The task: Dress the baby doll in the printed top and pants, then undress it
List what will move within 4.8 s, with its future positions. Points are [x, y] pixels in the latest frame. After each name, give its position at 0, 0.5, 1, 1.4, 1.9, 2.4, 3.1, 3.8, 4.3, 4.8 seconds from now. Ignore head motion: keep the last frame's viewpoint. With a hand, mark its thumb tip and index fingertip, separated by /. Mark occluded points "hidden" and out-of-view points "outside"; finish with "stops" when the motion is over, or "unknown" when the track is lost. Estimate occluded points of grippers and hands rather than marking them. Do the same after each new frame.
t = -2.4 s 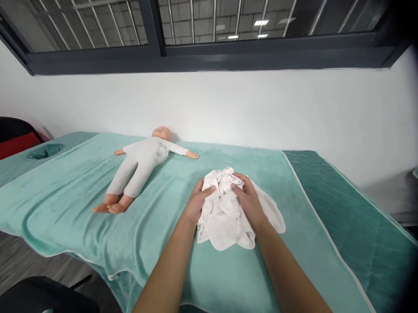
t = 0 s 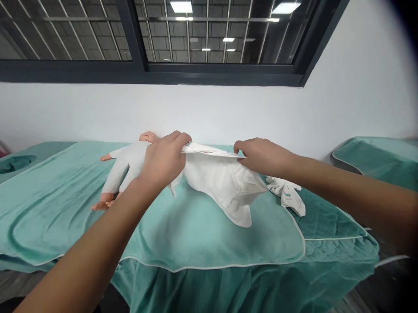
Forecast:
white printed baby top: [219, 178] [213, 178] [215, 194] [217, 196] [213, 197] [215, 193] [213, 182] [213, 177] stops
left hand: [177, 151]/[189, 146] [177, 161]/[178, 159] [183, 168]/[176, 173] [198, 184]/[200, 177] [202, 177]/[197, 169] [204, 173]/[198, 160] [205, 165]/[197, 156] [206, 159]/[199, 155] [207, 166]/[200, 161] [199, 176]/[198, 167]
right hand: [240, 160]/[237, 156] [259, 154]/[251, 157] [255, 155]/[248, 156] [239, 178]/[231, 170] [223, 175]/[221, 173] [219, 178]/[218, 173] [218, 167]/[224, 156] [217, 161]/[225, 155] [215, 165]/[221, 159] [216, 174]/[220, 166]

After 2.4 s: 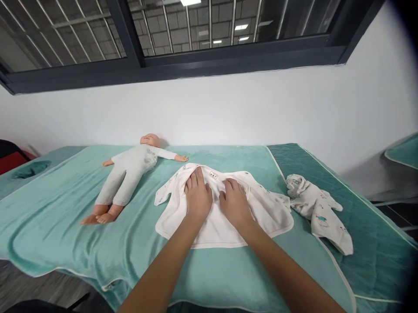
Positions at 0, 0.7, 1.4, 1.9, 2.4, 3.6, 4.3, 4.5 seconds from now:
white printed baby top: [219, 209] [218, 194] [219, 184] [220, 183] [217, 184] [221, 183] [218, 187] [218, 187]
left hand: [206, 185]/[199, 168] [208, 174]/[199, 162] [211, 164]/[204, 159] [211, 173]/[204, 167] [200, 187]/[199, 176] [171, 178]/[172, 174] stops
right hand: [224, 191]/[223, 183] [224, 176]/[231, 161] [224, 166]/[234, 159] [222, 172]/[229, 164] [223, 183]/[228, 173] [215, 217]/[209, 205] [236, 174]/[237, 166] [236, 175]/[236, 167]

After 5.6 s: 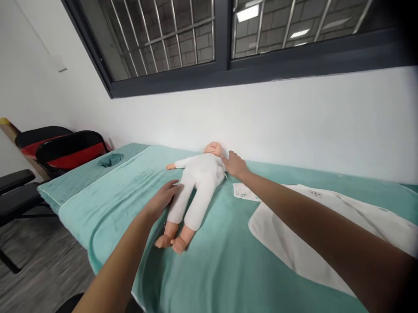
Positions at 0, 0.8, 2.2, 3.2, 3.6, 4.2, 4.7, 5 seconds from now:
baby doll with white cloth body: [204, 170] [291, 184] [348, 209] [381, 217] [375, 214] [370, 212] [364, 208] [354, 208]
white printed baby top: [313, 230] [313, 230] [278, 230] [280, 223] [281, 222] [273, 215] [316, 226] [339, 227]
left hand: [183, 185]/[183, 181] [294, 198]/[291, 197] [299, 201]/[298, 194] [270, 184]/[270, 190] [288, 190]/[288, 190] [274, 198]/[271, 198] [319, 183]/[316, 187] [349, 185]/[348, 186]
right hand: [222, 155]/[227, 155] [298, 150]/[302, 151] [282, 185]/[281, 180] [301, 192]/[302, 190] [297, 183]/[295, 184] outside/[405, 206] [413, 208]/[383, 190] [392, 213]/[361, 191]

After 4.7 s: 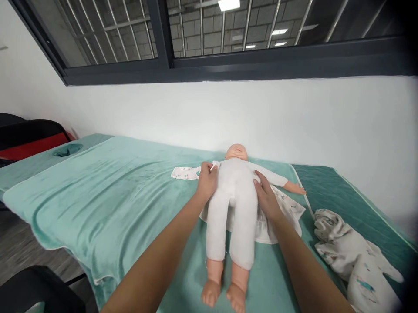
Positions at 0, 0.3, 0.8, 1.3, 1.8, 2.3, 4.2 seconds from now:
baby doll with white cloth body: [234, 182] [230, 182] [228, 183] [227, 183] [227, 183] [227, 183] [223, 177]
white printed baby top: [235, 202] [247, 201] [221, 185] [220, 188] [220, 185] [219, 187] [257, 203]
left hand: [214, 167]/[212, 169] [223, 167]/[223, 168] [214, 198]/[216, 191] [232, 162]/[237, 161] [199, 215]/[203, 201] [198, 219]/[197, 221] [262, 178]/[266, 173]
right hand: [256, 180]/[255, 171] [246, 184]/[245, 172] [247, 183]/[246, 173] [247, 182]/[246, 172] [248, 183]/[246, 172] [247, 184]/[246, 174] [280, 182]/[279, 185]

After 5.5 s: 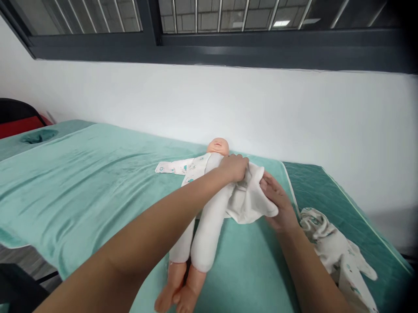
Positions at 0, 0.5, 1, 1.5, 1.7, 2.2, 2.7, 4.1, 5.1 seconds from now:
white printed baby top: [245, 193] [229, 184] [219, 178] [212, 183] [210, 183] [214, 183] [215, 185] [211, 190] [211, 191]
left hand: [244, 174]/[247, 167] [241, 169]/[247, 162] [213, 155]/[215, 155] [199, 175]/[203, 171] [180, 198]/[186, 193] [184, 216]/[189, 201] [184, 207]/[192, 199] [168, 210]/[174, 206] [172, 208]/[178, 205]
right hand: [260, 183]/[256, 170] [242, 196]/[234, 180] [230, 200]/[232, 196] [227, 218]/[233, 221] [235, 198]/[233, 213] [236, 230]/[232, 215] [243, 217]/[245, 210] [232, 228]/[229, 208] [213, 227]/[204, 209]

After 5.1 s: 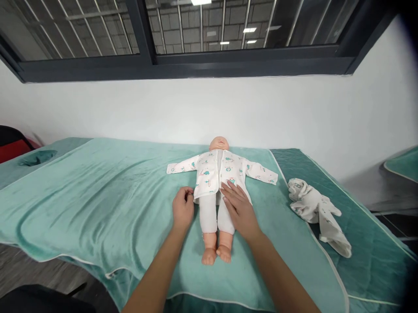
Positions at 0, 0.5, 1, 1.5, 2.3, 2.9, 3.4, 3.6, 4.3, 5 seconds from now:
white printed baby top: [220, 174] [220, 173] [218, 174] [215, 173] [220, 173] [221, 174] [220, 164] [220, 172] [239, 177] [239, 177]
left hand: [189, 196]/[194, 192] [189, 196]/[194, 193] [188, 194]/[193, 193] [189, 193]/[195, 192] [198, 202]/[200, 188] [200, 197]/[202, 187] [194, 180]/[198, 188] [186, 179]/[191, 186] [185, 187]/[180, 182] [235, 269]/[239, 249]
right hand: [227, 200]/[218, 188] [241, 186]/[235, 181] [217, 148]/[218, 151] [224, 185]/[222, 170] [245, 196]/[244, 191] [245, 195]/[245, 187] [247, 182]/[246, 189] [260, 179]/[259, 186] [270, 198]/[269, 197] [306, 198]/[309, 190]

